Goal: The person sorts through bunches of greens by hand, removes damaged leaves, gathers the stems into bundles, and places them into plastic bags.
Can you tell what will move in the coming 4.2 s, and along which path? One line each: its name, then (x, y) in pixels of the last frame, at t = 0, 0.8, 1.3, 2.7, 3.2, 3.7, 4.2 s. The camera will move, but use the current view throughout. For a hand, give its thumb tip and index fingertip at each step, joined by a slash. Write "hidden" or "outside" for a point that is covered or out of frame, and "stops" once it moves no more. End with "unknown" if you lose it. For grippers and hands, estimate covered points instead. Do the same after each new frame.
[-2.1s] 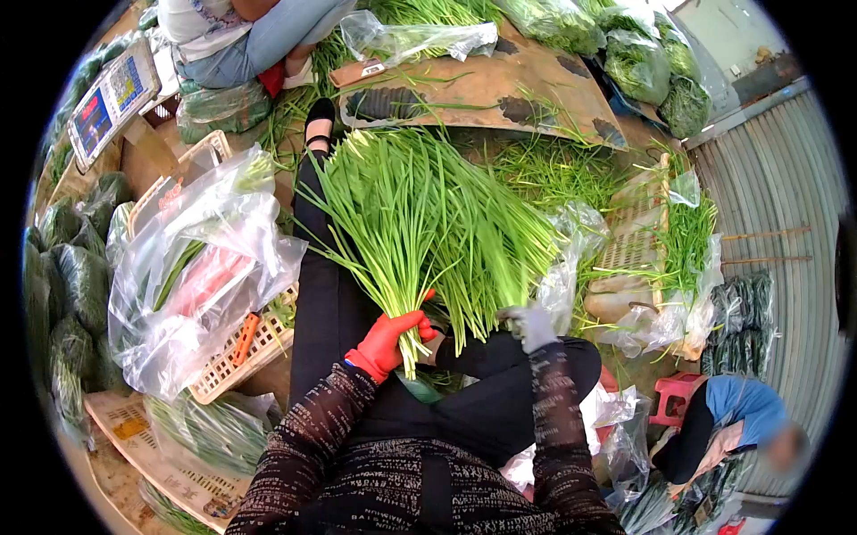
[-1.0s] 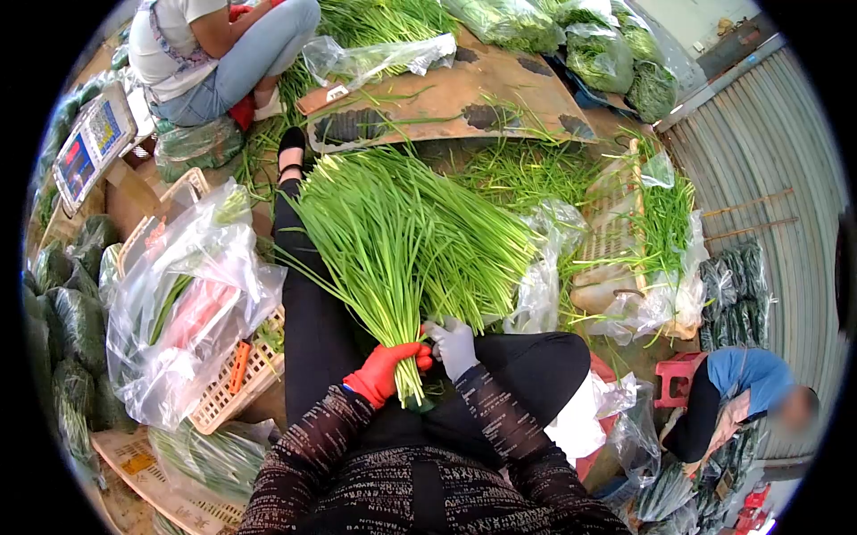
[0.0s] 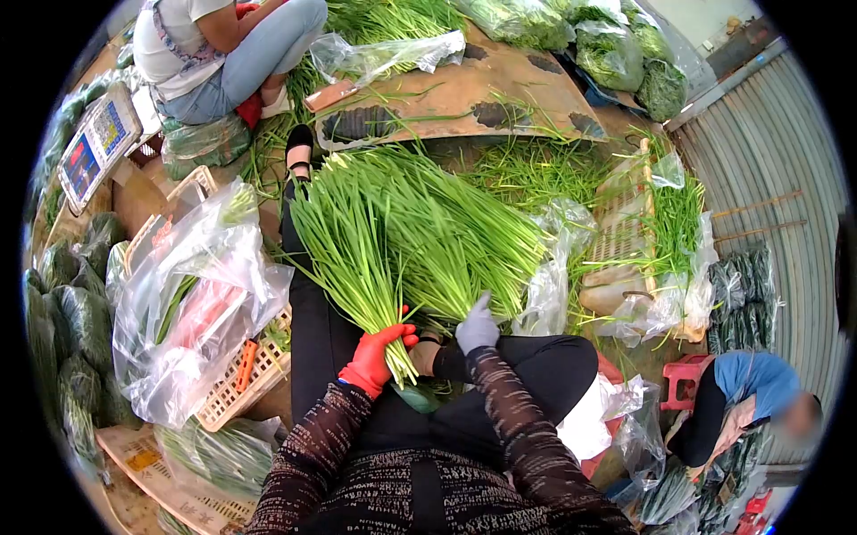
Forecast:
bunch of garlic chives: (362, 274) (374, 279) (409, 275) (418, 278) (417, 276) (403, 269) (390, 264)
left hand: (399, 328)/(404, 311) (409, 338)/(424, 333) (425, 345)/(437, 336) (393, 337)/(419, 335) (410, 348)/(424, 353) (412, 337)/(425, 341) (411, 359)/(417, 349)
right hand: (460, 324)/(488, 297) (447, 349)/(446, 329) (432, 343)/(436, 332) (415, 342)/(417, 343) (398, 395)/(400, 394) (489, 375)/(474, 368) (426, 324)/(423, 308)

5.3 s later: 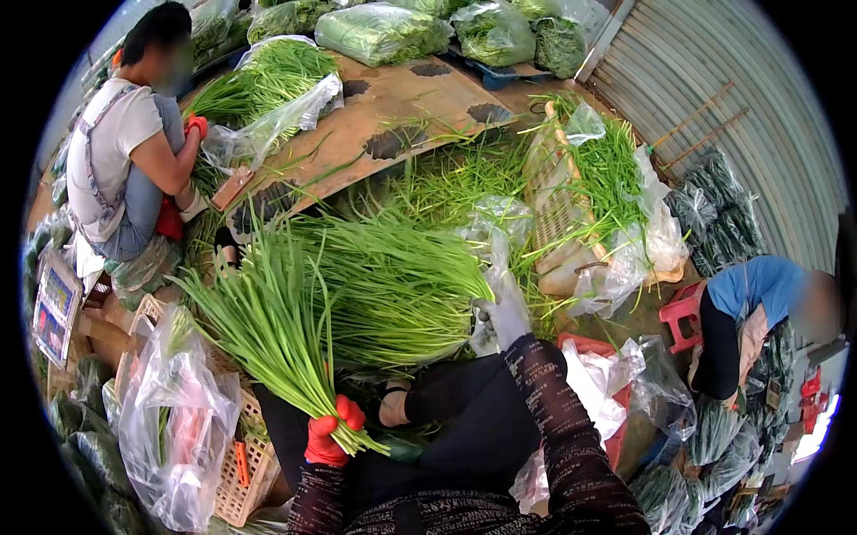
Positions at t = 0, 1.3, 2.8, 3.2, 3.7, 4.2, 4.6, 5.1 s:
bunch of garlic chives: (281, 341) (322, 346) (337, 302) (360, 311) (389, 322) (268, 249) (160, 476) (156, 415)
clear plastic bag: (174, 421) (174, 421) (174, 421) (174, 421) (174, 421) (174, 421) (154, 416) (142, 423)
left hand: (330, 423)/(342, 414) (345, 424)/(356, 386) (358, 390)/(363, 387) (389, 426)/(364, 386) (397, 448)/(365, 390) (204, 501)/(195, 477) (146, 448)/(127, 435) (132, 496)/(121, 480)
right hand: (481, 297)/(482, 287) (446, 327)/(450, 322) (396, 419)/(387, 416) (367, 402)/(352, 399) (379, 391)/(370, 388) (195, 458)/(170, 388) (169, 448)/(142, 424) (143, 391)/(132, 368)

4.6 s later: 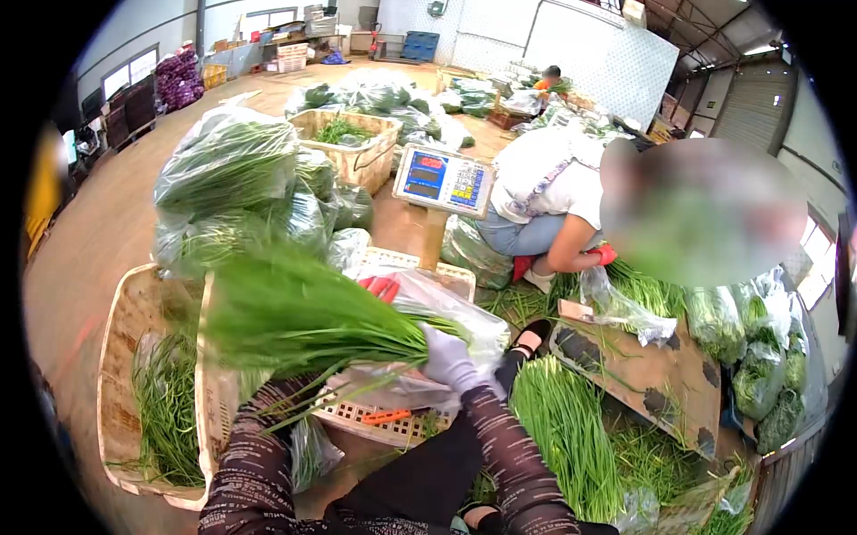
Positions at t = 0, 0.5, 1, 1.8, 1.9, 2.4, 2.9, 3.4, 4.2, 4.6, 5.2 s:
bunch of garlic chives: (328, 318) (390, 314) (411, 298) (399, 319) stops
clear plastic bag: (415, 328) (393, 309) (411, 261) (389, 307) stops
left hand: (379, 318)/(383, 295) (314, 292)/(326, 278) (312, 206)/(328, 181) (461, 411)/(490, 403) (496, 477)/(519, 472) (503, 528)/(505, 526) (514, 519)/(514, 517) (534, 472)/(549, 493) (526, 489)/(529, 495) (523, 513)/(526, 496) (510, 485)/(513, 492)
right hand: (415, 360)/(424, 327) (455, 325)/(461, 304) (536, 263)/(542, 268) (591, 483)/(593, 478) (581, 508)/(584, 505) (588, 508)/(624, 487) (600, 503)/(615, 492) (552, 506)/(552, 503) (544, 501)/(534, 500) (534, 500)/(530, 497) (537, 519)/(534, 508)

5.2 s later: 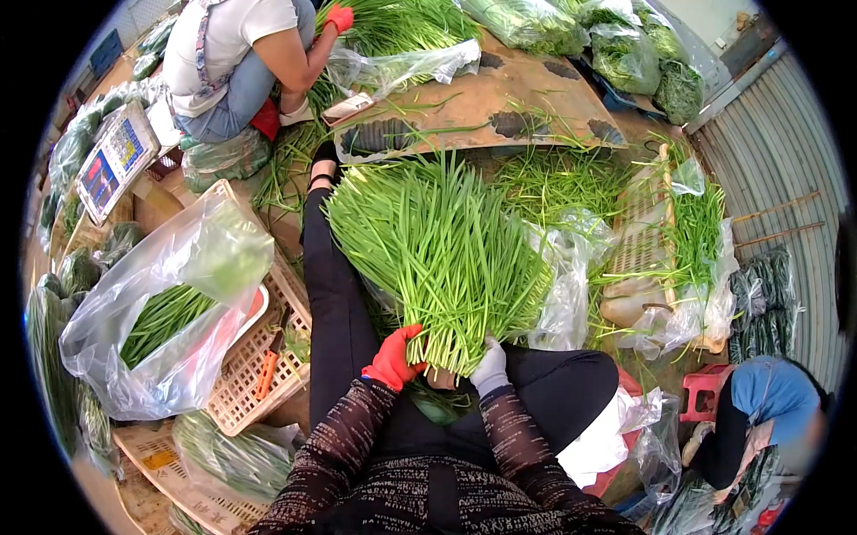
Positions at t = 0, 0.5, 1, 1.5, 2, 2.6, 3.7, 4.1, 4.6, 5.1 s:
bunch of garlic chives: (455, 281) (488, 269) (488, 292) (495, 295) (481, 295) (497, 285) (305, 177) (82, 429) (140, 303) (92, 323)
clear plastic bag: (166, 308) (166, 308) (166, 308) (166, 308) (166, 308) (166, 308) (166, 308) (166, 308) (154, 293) (112, 257)
left hand: (418, 329)/(429, 330) (456, 357)/(459, 321) (429, 320)/(424, 313) (441, 305)/(442, 313) (453, 340)/(448, 334) (458, 368)/(458, 339) (350, 381)/(272, 302) (118, 429)/(76, 378) (103, 376)/(82, 337) unknown
right hand: (482, 332)/(469, 324) (476, 334)/(455, 325) (488, 333)/(467, 324) (491, 338)/(470, 330) (463, 341)/(449, 337) (487, 341)/(458, 335) (335, 374)/(337, 308) (145, 385)/(94, 346) (182, 261)/(177, 234) (112, 121)/(132, 102)

